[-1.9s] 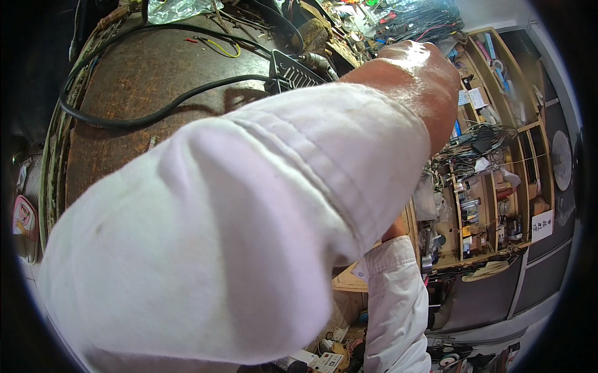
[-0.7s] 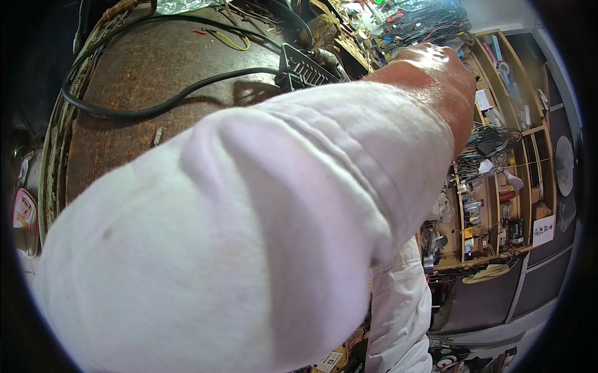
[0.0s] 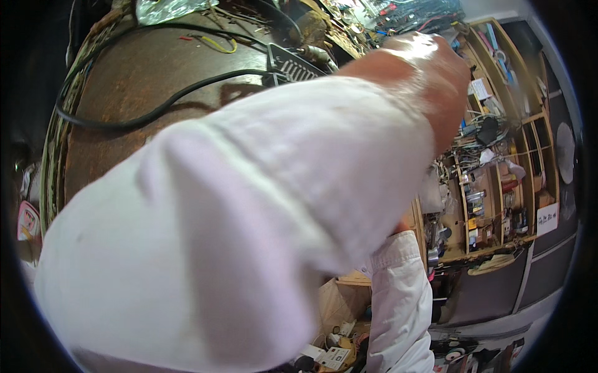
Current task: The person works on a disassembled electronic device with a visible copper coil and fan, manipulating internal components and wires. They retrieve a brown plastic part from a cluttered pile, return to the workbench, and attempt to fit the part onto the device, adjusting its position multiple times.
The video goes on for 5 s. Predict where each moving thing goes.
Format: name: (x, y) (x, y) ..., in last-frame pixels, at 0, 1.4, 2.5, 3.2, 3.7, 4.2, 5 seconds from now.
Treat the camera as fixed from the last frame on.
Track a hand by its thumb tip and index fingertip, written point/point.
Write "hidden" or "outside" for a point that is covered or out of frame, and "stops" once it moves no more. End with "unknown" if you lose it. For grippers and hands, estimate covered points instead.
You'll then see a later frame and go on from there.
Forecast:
brown translucent plastic bottle: hidden (401, 145) (405, 150) (400, 144) (394, 146) (402, 120) (402, 50)
right hand: (369, 161)/(368, 157) (367, 161)/(366, 157) (368, 161)/(367, 160) (367, 161)/(366, 160) (368, 163)/(367, 160) (367, 165)/(365, 163) (364, 172)/(367, 164)

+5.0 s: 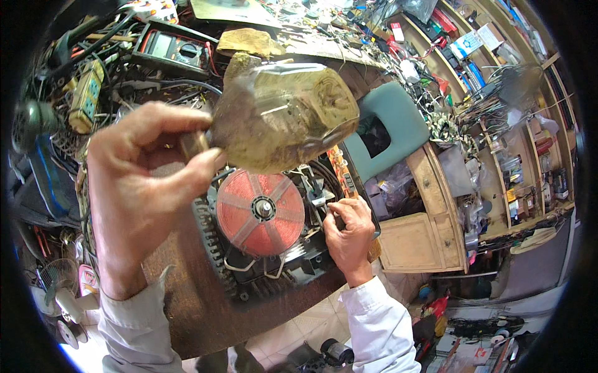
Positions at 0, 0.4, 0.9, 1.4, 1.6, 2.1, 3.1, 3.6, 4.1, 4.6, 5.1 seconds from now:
brown translucent plastic bottle: (280, 117) (252, 92) (138, 227) (141, 235) (141, 234) (139, 236) stops
small bottle cap: (191, 145) (139, 158) hidden hidden hidden hidden hidden hidden hidden hidden hidden
black cooling fan rotor: (322, 194) (322, 194) (322, 194) (322, 194) (322, 194) (316, 187) (316, 185) (317, 185) stops
left hand: (209, 157)/(203, 124) (159, 160)/(143, 129) (130, 304)/(121, 289) (139, 306)/(132, 295) (139, 304)/(131, 293) (138, 307)/(130, 296) stops
right hand: (332, 212)/(334, 205) (330, 219)/(332, 205) (334, 214)/(347, 177) (329, 217)/(337, 179) (325, 216)/(332, 178) (323, 219)/(323, 185) (327, 217)/(325, 185) (326, 218)/(324, 184) (326, 218)/(321, 187) (331, 216)/(328, 185) (352, 218)/(353, 187)

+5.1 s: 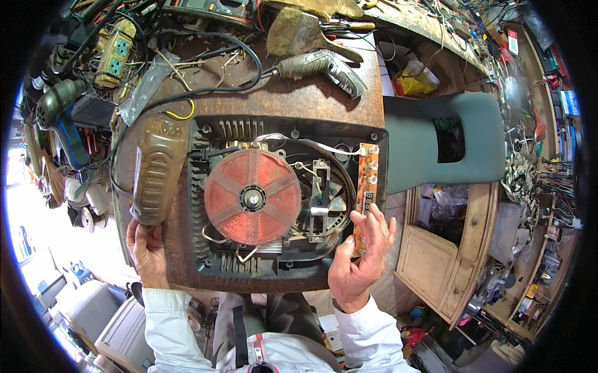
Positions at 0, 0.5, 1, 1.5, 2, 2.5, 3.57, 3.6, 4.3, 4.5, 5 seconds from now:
brown translucent plastic bottle: (159, 170) (159, 169) (159, 168) (158, 169) (157, 170) (164, 169) (313, 305) (314, 306) (393, 308) (400, 311) (342, 316)
small bottle cap: hidden hidden hidden hidden hidden hidden (218, 300) (219, 301) (341, 315) (347, 322) (260, 305)
left hand: (137, 231)/(134, 219) (137, 227)/(135, 217) (136, 228)/(134, 217) (137, 228)/(134, 218) (137, 231)/(133, 218) (138, 237)/(131, 219) (226, 316)/(216, 277) (227, 317)/(217, 276) (321, 331)/(329, 297) (333, 341)/(344, 298) (259, 319)/(265, 289)
right hand: (350, 242)/(366, 214) (334, 243)/(343, 218) (338, 233)/(353, 200) (353, 241)/(363, 210) (345, 236)/(357, 202) (341, 266)/(352, 241) (390, 318)/(382, 271) (392, 316)/(384, 272) (437, 306)/(422, 288) (443, 308)/(428, 289) (406, 321)/(392, 289)

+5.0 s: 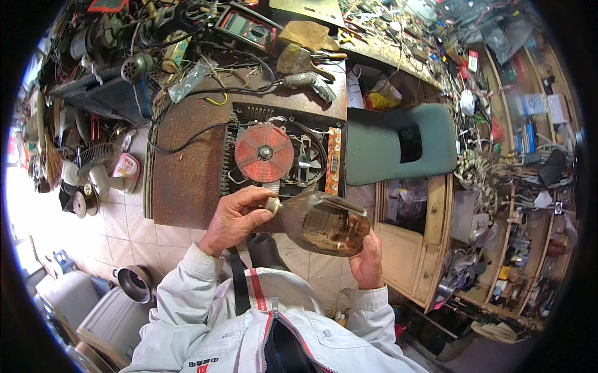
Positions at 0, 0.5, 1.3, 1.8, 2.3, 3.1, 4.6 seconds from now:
brown translucent plastic bottle: (322, 223) (310, 220) (309, 232) (306, 236) (315, 235) (320, 236) (322, 220)
small bottle cap: (272, 205) (259, 197) (257, 218) (257, 224) (267, 219) (272, 223) (268, 208)
left hand: (271, 215)/(275, 195) (261, 204)/(259, 190) (256, 209)/(256, 211) (258, 202)/(249, 220) (269, 218)/(266, 216) (271, 225)/(274, 220) (264, 201)/(267, 207)
right hand: (368, 236)/(356, 219) (350, 237)/(339, 217) (354, 228)/(341, 214) (349, 234)/(345, 216) (358, 233)/(351, 217) (364, 234)/(355, 217) (366, 217)/(357, 202)

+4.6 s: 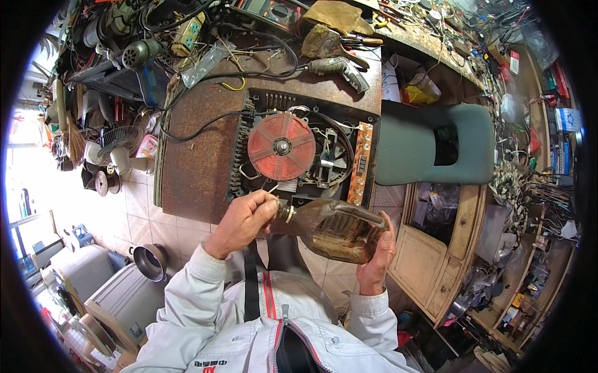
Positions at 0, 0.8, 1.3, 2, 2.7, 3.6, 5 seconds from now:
brown translucent plastic bottle: (338, 229) (387, 200) (391, 194) (393, 194) (389, 191) (393, 190) (379, 188)
small bottle cap: (278, 210) (204, 160) (207, 159) (206, 160) (207, 161) (208, 160) hidden
left hand: (274, 203)/(278, 208) (204, 160)/(206, 160) (204, 159)/(205, 159) (204, 161)/(206, 159) (204, 161)/(205, 161) (206, 160)/(207, 161) (200, 161)/(202, 159)
right hand: (389, 232)/(382, 211) (425, 209)/(416, 194) (429, 200)/(419, 187) (430, 198)/(425, 186) (429, 195)/(423, 183) (431, 193)/(427, 182) (420, 191)/(421, 179)

